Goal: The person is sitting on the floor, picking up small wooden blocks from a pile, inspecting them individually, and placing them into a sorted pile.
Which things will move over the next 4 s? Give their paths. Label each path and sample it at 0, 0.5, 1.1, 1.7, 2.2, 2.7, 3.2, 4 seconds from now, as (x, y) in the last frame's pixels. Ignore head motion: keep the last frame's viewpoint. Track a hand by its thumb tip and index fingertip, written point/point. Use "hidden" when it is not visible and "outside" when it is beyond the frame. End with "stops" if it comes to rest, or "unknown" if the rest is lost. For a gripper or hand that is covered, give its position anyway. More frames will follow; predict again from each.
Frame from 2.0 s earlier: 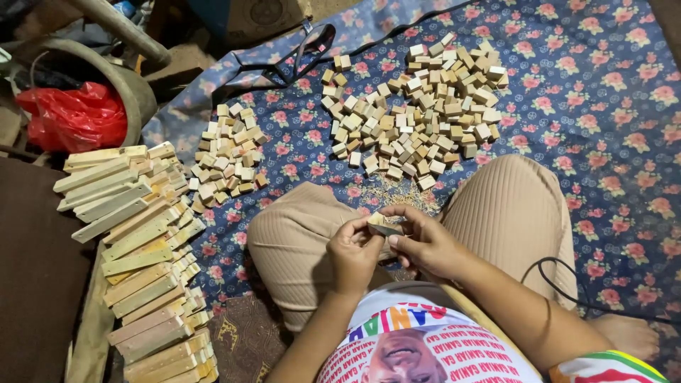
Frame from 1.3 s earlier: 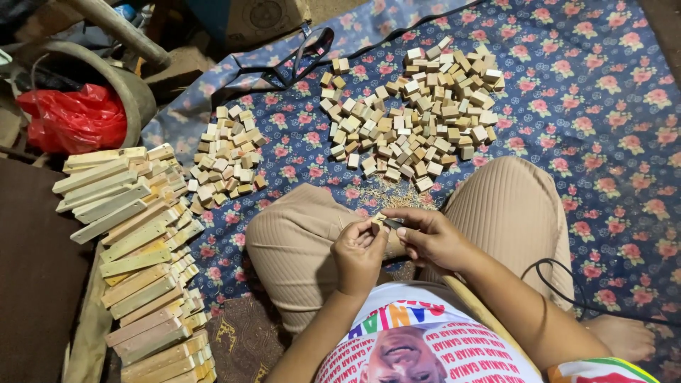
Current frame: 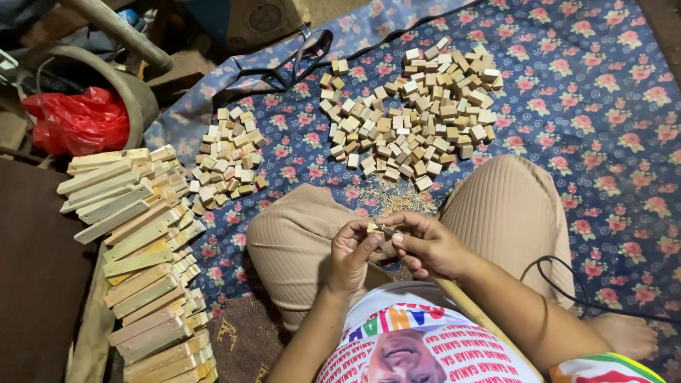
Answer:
left hand: (380, 235)/(375, 226) (380, 235)/(372, 224) (384, 234)/(376, 215) (386, 244)/(373, 228) (387, 246)/(377, 234) (394, 256)/(379, 240) (388, 247)/(373, 230) (373, 234)/(372, 221)

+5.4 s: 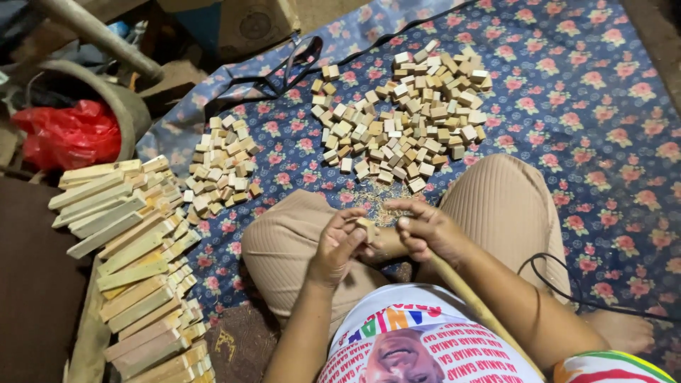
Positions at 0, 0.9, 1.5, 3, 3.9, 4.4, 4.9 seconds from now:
carving knife with long wooden handle: (458, 285) (449, 292) (454, 287) (306, 215) (478, 213) (482, 251) (461, 289)
small pale wooden block: (365, 226) (373, 222) (375, 230) (234, 163) hidden hidden hidden
small yellowish wooden block: hidden hidden hidden hidden hidden (391, 172) (385, 211)
left hand: (362, 228)/(363, 211) (376, 235)/(370, 220) (369, 233)/(374, 225) (245, 169)/(227, 155) (408, 132)/(408, 116) (401, 180)/(388, 164) (395, 221)/(381, 211)
right hand: (405, 220)/(393, 203) (391, 237)/(378, 214) (399, 226)/(386, 212) (247, 163)/(246, 158) (442, 130)/(438, 122) (443, 186)/(436, 171) (400, 232)/(392, 201)

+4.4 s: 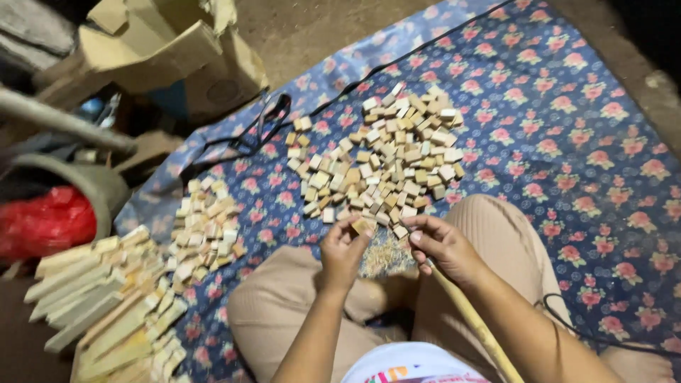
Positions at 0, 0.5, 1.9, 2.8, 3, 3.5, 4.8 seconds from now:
carving knife with long wooden handle: (462, 303) (442, 354) (448, 345) (439, 359) (440, 357) (454, 347) (441, 355)
small yellowish wooden block: (362, 226) (356, 273) (359, 280) (364, 280) (362, 284) (362, 296) (361, 288)
left hand: (372, 234)/(359, 217) (367, 282)/(352, 273) (368, 288)/(355, 283) (367, 293)/(359, 279) (366, 295)/(359, 280) (359, 298)/(358, 285) (363, 296)/(358, 279)
right hand: (414, 237)/(406, 220) (372, 296)/(362, 262) (386, 282)/(368, 265) (383, 304)/(368, 278) (385, 300)/(368, 279) (395, 282)/(380, 267) (380, 295)/(364, 273)

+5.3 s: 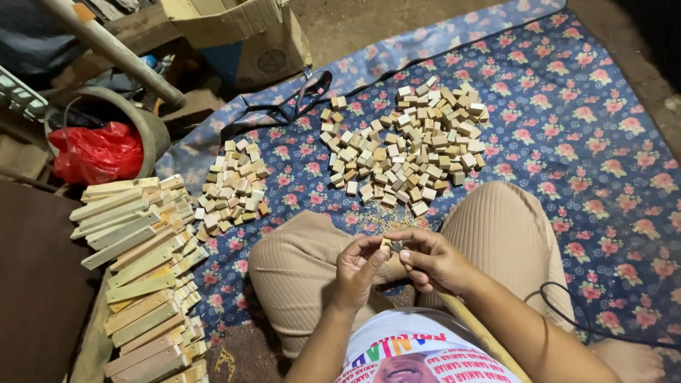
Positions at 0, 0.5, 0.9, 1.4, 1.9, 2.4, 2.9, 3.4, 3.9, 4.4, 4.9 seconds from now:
carving knife with long wooden handle: (455, 306) (456, 305) (463, 299) (452, 309) (451, 311) (470, 300) (457, 312) (456, 309) (454, 309) (450, 313) (456, 313)
small yellowish wooden block: (385, 246) (384, 248) (378, 241) (377, 243) (376, 248) (385, 261) (382, 251) (379, 245) stops
left hand: (387, 253)/(382, 238) (400, 255)/(387, 236) (373, 242)/(375, 229) (382, 252)/(372, 237) (380, 259)/(373, 245) (389, 273)/(383, 255) (380, 257)/(379, 245) (387, 259)/(375, 236) (381, 255)/(374, 232) (389, 258)/(377, 239) (389, 257)/(376, 243)
right hand: (405, 254)/(390, 235) (405, 250)/(391, 237) (413, 240)/(400, 223) (396, 259)/(382, 232) (399, 260)/(387, 243) (425, 237)/(414, 221) (405, 256)/(394, 241) (407, 251)/(395, 231) (403, 254)/(392, 238) (392, 260)/(385, 233) (400, 255)/(388, 237)

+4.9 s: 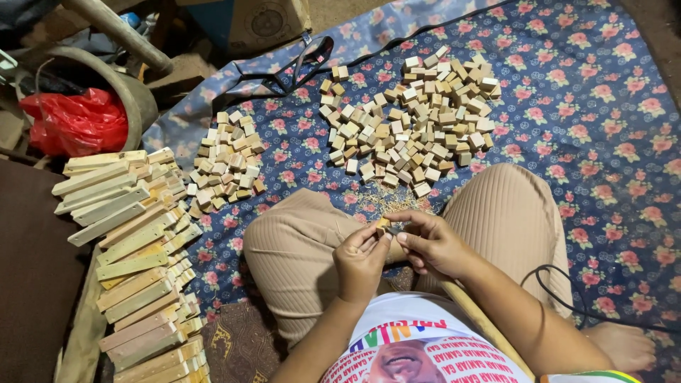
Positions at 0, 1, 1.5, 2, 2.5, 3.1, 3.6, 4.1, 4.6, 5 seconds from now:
carving knife with long wooden handle: (458, 296) (480, 283) (455, 297) (453, 297) (452, 294) (454, 297) (460, 294) (459, 293) (455, 295) (453, 281)
small yellowish wooden block: (383, 223) (385, 226) (376, 224) (376, 227) (381, 221) (381, 226) (384, 227) (388, 227) (382, 225) (365, 227)
left hand: (391, 238)/(377, 222) (392, 237)/(381, 221) (380, 232)/(374, 221) (380, 237)/(374, 227) (388, 235)/(377, 218) (383, 235)/(376, 221) (386, 237)/(380, 221) (384, 233)/(385, 221) (370, 227)/(377, 220) (354, 223)/(365, 217)
right hand: (402, 236)/(389, 217) (435, 211)/(425, 195) (401, 242)/(390, 218) (397, 240)/(386, 222) (401, 236)/(389, 215) (398, 240)/(386, 215) (407, 235)/(396, 209) (410, 229)/(400, 214) (402, 237)/(390, 219) (404, 215)/(394, 198)

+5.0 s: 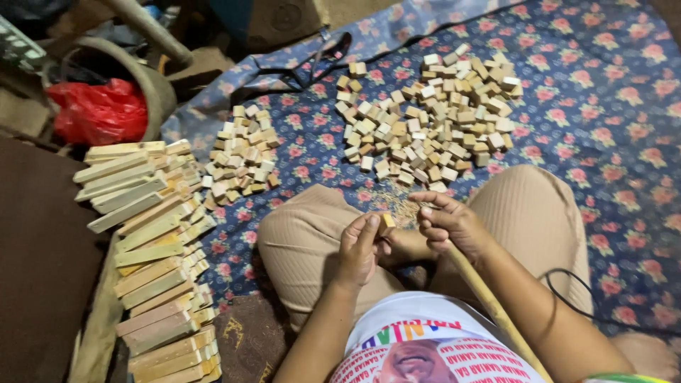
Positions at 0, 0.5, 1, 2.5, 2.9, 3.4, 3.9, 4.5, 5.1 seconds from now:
carving knife with long wooden handle: (476, 282) (383, 235) (336, 209) (533, 215) (536, 216) (501, 252) (492, 303) (495, 302) (496, 308)
small yellowish wooden block: (386, 222) (301, 181) (279, 163) hidden hidden hidden hidden hidden hidden
small cream wooden block: hidden hidden hidden hidden hidden (420, 173) (419, 218) (422, 231) (419, 229)
left hand: (375, 218)/(386, 212) (305, 185)/(299, 178) (285, 169)/(274, 161) (479, 108)/(483, 105) (458, 115)/(460, 101) (413, 170)/(414, 171) (422, 228)/(415, 223) (427, 237)/(419, 238) (427, 240)/(422, 225)
right hand: (427, 212)/(417, 195) (324, 172)/(322, 168) (292, 150)/(292, 144) (525, 130)/(519, 120) (524, 127)/(516, 118) (456, 176)/(447, 162) (431, 239)/(424, 210) (437, 230)/(425, 215) (444, 248)/(430, 221)

